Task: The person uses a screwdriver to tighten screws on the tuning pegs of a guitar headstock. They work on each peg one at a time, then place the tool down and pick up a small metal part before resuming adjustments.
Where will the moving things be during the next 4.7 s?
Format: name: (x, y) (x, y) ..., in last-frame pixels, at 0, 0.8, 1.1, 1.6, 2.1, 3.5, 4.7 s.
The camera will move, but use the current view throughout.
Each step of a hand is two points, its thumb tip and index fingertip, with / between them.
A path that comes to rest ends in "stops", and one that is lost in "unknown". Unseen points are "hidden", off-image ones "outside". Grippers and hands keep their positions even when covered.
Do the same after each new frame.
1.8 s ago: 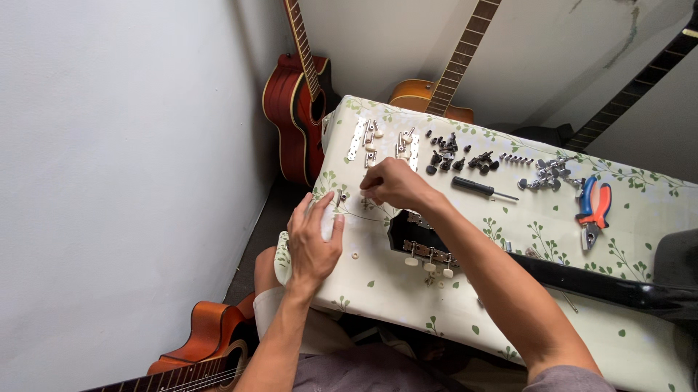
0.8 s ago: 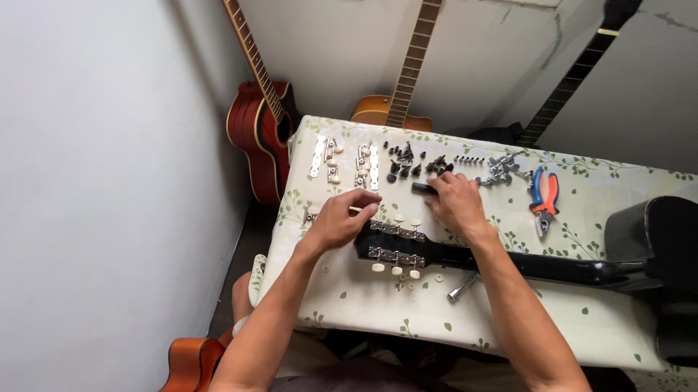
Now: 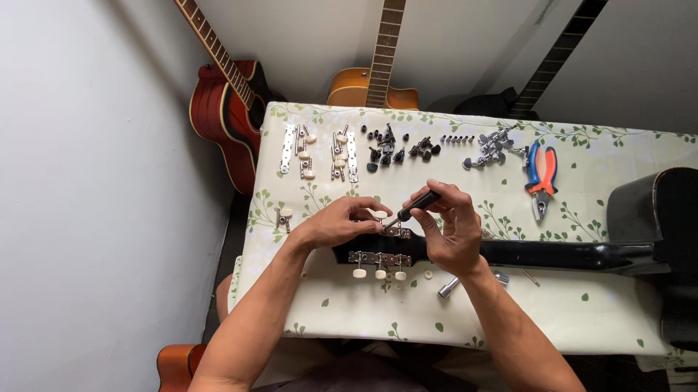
black-handled screwdriver: (414, 208) (410, 214) (406, 214) stops
left hand: (382, 228)/(391, 215) (381, 227)/(390, 212) (383, 228)/(391, 214) (381, 228)/(391, 213) (382, 227)/(388, 218) (383, 239)/(390, 231) (382, 237)/(387, 230)
right hand: (414, 211)/(432, 181) (408, 218)/(419, 195) (404, 216)/(418, 198) (407, 224)/(410, 208) (412, 219)/(421, 205) (425, 217)/(424, 208) (420, 219)/(423, 208)

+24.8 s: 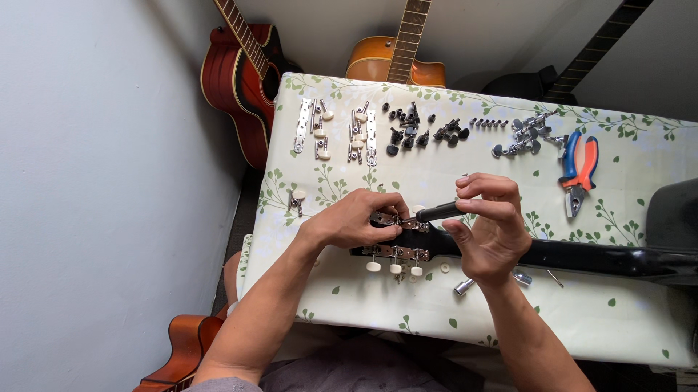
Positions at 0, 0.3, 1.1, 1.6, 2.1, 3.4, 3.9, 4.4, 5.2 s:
black-handled screwdriver: (431, 213) (432, 213) (432, 212) (433, 212) (432, 213) (460, 185) (458, 176) stops
left hand: (401, 231)/(404, 222) (401, 232)/(404, 222) (400, 230)/(404, 221) (402, 229)/(405, 220) (401, 231)/(404, 222) (404, 230)/(406, 220) (402, 229)/(407, 219) (398, 233)/(406, 197) (407, 217)/(391, 226)
right hand: (445, 218)/(459, 203) (450, 212)/(459, 201) (453, 213)/(458, 203) (456, 210)/(462, 200) (454, 209)/(459, 202) (441, 182)/(446, 162) (418, 215)/(424, 219) (406, 225)/(409, 227) (409, 214)/(415, 220)

